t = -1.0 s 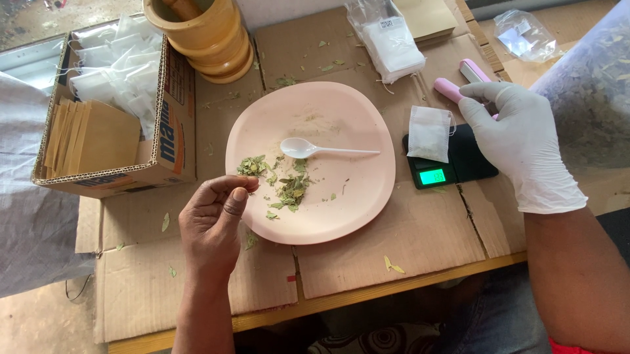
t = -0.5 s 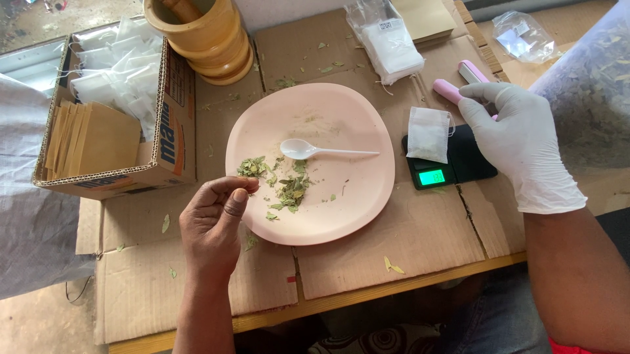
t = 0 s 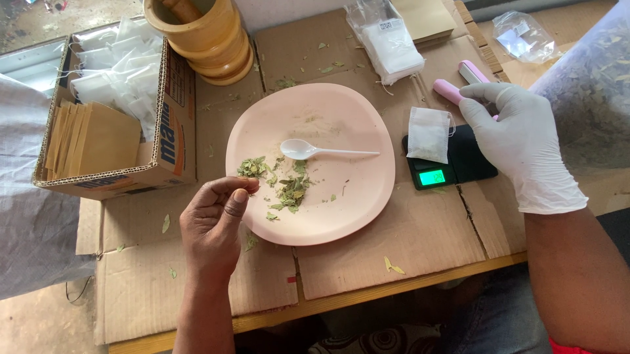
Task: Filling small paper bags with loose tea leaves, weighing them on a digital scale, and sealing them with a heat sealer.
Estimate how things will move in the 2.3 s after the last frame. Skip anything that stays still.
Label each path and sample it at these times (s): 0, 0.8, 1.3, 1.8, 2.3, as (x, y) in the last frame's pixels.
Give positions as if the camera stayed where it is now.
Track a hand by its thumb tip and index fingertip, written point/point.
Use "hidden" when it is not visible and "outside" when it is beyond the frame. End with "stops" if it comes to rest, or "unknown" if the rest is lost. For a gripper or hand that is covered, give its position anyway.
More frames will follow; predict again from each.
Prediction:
right hand: (460, 99)/(455, 96) (466, 103)/(459, 94) (466, 103)/(460, 93) (439, 113)/(437, 86) (452, 110)/(444, 131)

